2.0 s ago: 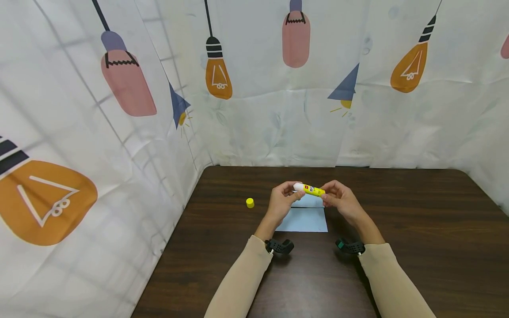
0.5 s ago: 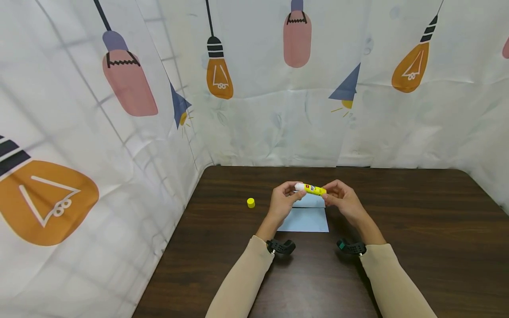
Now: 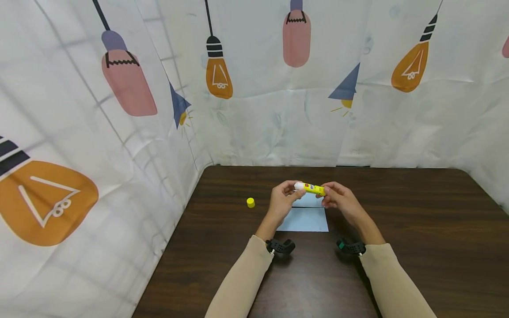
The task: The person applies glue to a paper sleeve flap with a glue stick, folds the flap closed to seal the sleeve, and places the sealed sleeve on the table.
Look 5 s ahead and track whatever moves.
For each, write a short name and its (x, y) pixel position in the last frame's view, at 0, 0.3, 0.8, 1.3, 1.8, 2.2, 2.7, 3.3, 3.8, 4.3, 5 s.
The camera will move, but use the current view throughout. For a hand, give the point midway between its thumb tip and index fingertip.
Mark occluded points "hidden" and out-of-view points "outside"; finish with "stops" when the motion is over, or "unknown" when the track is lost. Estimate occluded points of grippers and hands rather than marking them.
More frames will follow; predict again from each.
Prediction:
left hand: (298, 188) (297, 188) (296, 187) (296, 187) (296, 189) (296, 190) (296, 192) (287, 199) (267, 189) (250, 188) (245, 203)

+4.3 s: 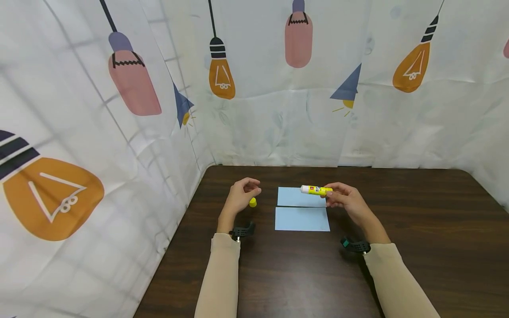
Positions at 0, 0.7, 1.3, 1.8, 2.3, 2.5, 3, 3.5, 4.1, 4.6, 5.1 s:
yellow glue stick cap: (253, 202) (252, 201) (253, 201) (263, 192) (270, 183) (275, 183) (285, 184) (293, 185) (296, 185) stops
left hand: (252, 187) (247, 202) (246, 204) (256, 195) (264, 186) (268, 185) (278, 186) (286, 187) stops

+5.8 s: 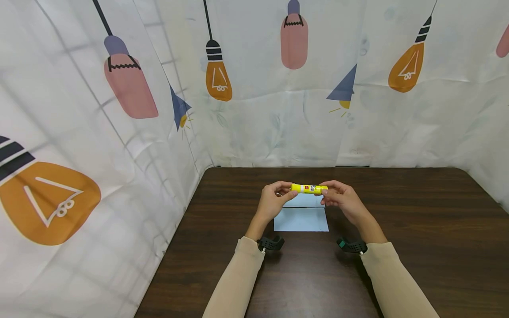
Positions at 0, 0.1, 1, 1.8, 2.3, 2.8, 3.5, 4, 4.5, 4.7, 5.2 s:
yellow glue stick: (312, 189) (312, 189) (311, 189) (310, 191) (311, 192) (310, 193) (306, 196) (304, 198) (305, 201) stops
right hand: (315, 190) (315, 190) (313, 193) (312, 195) (314, 196) (313, 197) (306, 202) (301, 206) (300, 211) stops

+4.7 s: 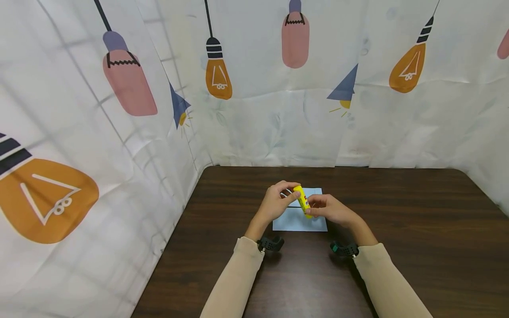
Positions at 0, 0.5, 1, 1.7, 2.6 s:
yellow glue stick: (305, 203) (305, 204) (312, 202) (333, 189) (348, 190)
yellow glue stick cap: (298, 190) (299, 191) (306, 189) (338, 178) (352, 182)
left hand: (294, 190) (294, 193) (288, 193) (274, 195) (259, 201)
right hand: (298, 212) (300, 212) (306, 208) (324, 193) (341, 193)

